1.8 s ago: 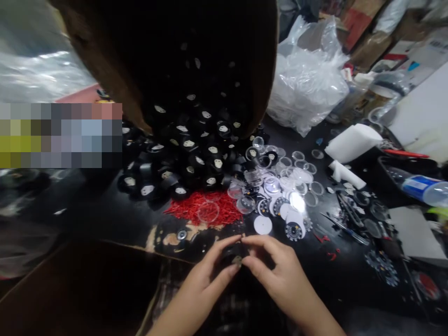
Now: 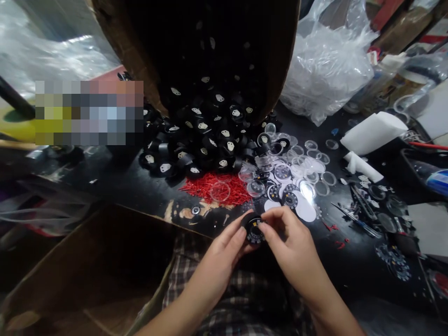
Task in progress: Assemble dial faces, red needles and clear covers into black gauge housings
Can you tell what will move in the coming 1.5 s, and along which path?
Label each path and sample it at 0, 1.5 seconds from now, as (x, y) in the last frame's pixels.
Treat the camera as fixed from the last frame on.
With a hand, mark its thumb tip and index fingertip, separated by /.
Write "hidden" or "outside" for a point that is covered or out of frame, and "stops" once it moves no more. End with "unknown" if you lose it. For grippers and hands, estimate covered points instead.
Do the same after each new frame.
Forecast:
black gauge housing: (252, 230) (215, 193)
black dial face with white markings: (255, 232) (217, 190)
left hand: (246, 226)/(250, 213) (215, 191)/(218, 185)
right hand: (262, 223)/(258, 218) (251, 195)/(250, 198)

